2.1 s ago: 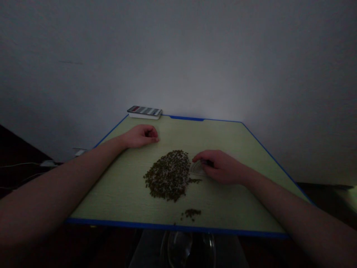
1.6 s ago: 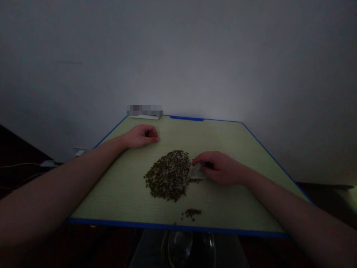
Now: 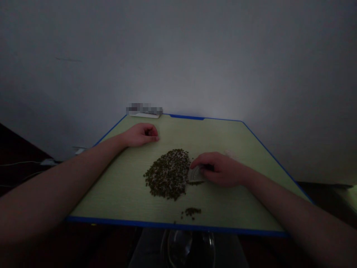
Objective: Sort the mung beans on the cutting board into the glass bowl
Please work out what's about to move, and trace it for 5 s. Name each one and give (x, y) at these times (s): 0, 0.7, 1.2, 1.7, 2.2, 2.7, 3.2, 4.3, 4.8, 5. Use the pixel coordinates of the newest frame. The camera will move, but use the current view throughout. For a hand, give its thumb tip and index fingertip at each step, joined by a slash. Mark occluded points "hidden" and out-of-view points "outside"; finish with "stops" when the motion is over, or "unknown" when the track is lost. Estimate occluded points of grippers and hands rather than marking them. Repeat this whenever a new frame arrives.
clear plastic set square: (196, 174) (197, 177) (198, 174) (196, 177) (197, 178) (195, 181) (193, 184) (194, 191) (201, 191) (200, 194)
small row of mung beans: (195, 183) (197, 186) (197, 186) (196, 186) (197, 187) (196, 189) (196, 193) (197, 199) (198, 201) (198, 204)
right hand: (207, 172)/(191, 170) (208, 175)/(193, 173) (207, 171)/(193, 168) (207, 174)/(191, 172) (207, 175)/(191, 172) (204, 178)/(189, 175) (202, 181)/(185, 179) (203, 187)/(185, 186) (208, 187)/(194, 185) (205, 192)/(189, 189)

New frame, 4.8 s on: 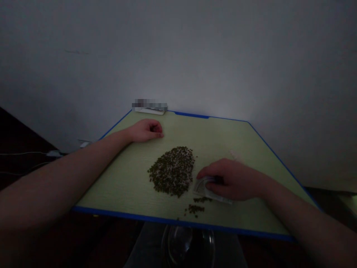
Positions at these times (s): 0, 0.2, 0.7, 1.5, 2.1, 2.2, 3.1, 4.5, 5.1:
clear plastic set square: (205, 190) (204, 192) (207, 212) (190, 201) (186, 212) (187, 213) (217, 168) (201, 156) (200, 158)
small cluster of mung beans: (195, 208) (195, 208) (193, 219) (188, 215) (190, 221) (191, 223) hidden hidden hidden
right hand: (212, 186)/(197, 183) (209, 191)/(193, 187) (214, 209)/(203, 207) (196, 194)/(180, 192) (192, 207)/(176, 205) (193, 209)/(177, 206) (218, 167)/(212, 162) (208, 153)/(198, 152) (207, 155)/(196, 154)

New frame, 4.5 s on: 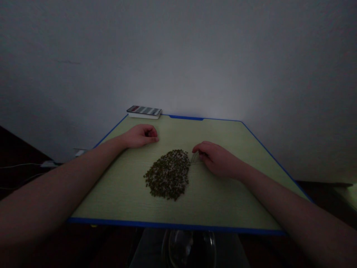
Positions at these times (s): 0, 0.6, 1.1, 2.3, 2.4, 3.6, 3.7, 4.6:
clear plastic set square: (196, 158) (195, 160) (198, 171) (187, 205) (188, 208) (182, 214) (182, 211) (189, 204)
right hand: (202, 155)/(193, 154) (201, 157)/(191, 156) (205, 167)/(194, 165) (194, 200)/(180, 199) (194, 204)/(179, 203) (186, 238)/(179, 225) (187, 236)/(179, 224) (199, 227)/(189, 212)

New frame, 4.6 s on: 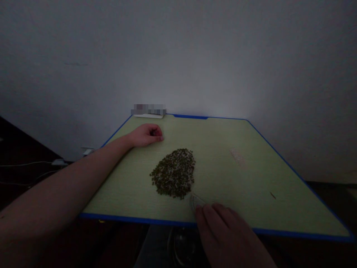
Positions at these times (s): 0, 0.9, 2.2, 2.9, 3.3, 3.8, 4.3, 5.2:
clear plastic set square: (196, 203) (196, 203) (205, 195) (200, 195) (201, 194) (203, 191) (203, 192) (202, 196)
right hand: (206, 226)/(195, 211) (207, 226)/(195, 213) (217, 222)/(204, 205) (209, 222)/(199, 206) (212, 220)/(200, 204) (224, 212)/(204, 197) (227, 213)/(206, 197) (224, 214)/(203, 202)

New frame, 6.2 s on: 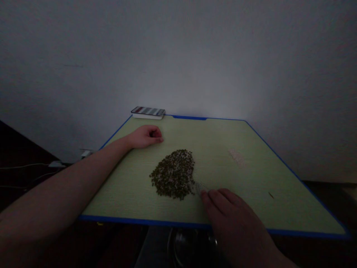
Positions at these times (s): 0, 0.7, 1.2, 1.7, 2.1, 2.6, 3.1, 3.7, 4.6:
clear plastic set square: (199, 189) (198, 190) (201, 183) (196, 185) (210, 176) (203, 150) (195, 150) (203, 151) (202, 152)
right hand: (216, 210)/(200, 195) (215, 208)/(200, 195) (218, 200)/(202, 188) (210, 204)/(196, 193) (226, 181)/(210, 175) (209, 148)/(203, 151) (201, 148)/(192, 148) (209, 150)/(201, 149) (208, 149)/(201, 148)

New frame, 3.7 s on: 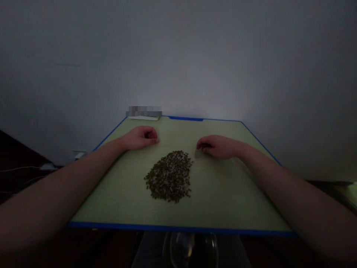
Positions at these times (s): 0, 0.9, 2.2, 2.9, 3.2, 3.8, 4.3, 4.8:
clear plastic set square: (200, 153) (199, 153) (198, 156) (198, 159) (196, 157) (197, 163) (195, 166) (197, 169)
right hand: (205, 151)/(197, 150) (204, 150)/(197, 150) (204, 153)/(196, 153) (203, 154)/(195, 156) (202, 154)/(194, 154) (202, 158)/(194, 159) (200, 161)/(192, 162) (202, 161)/(194, 164)

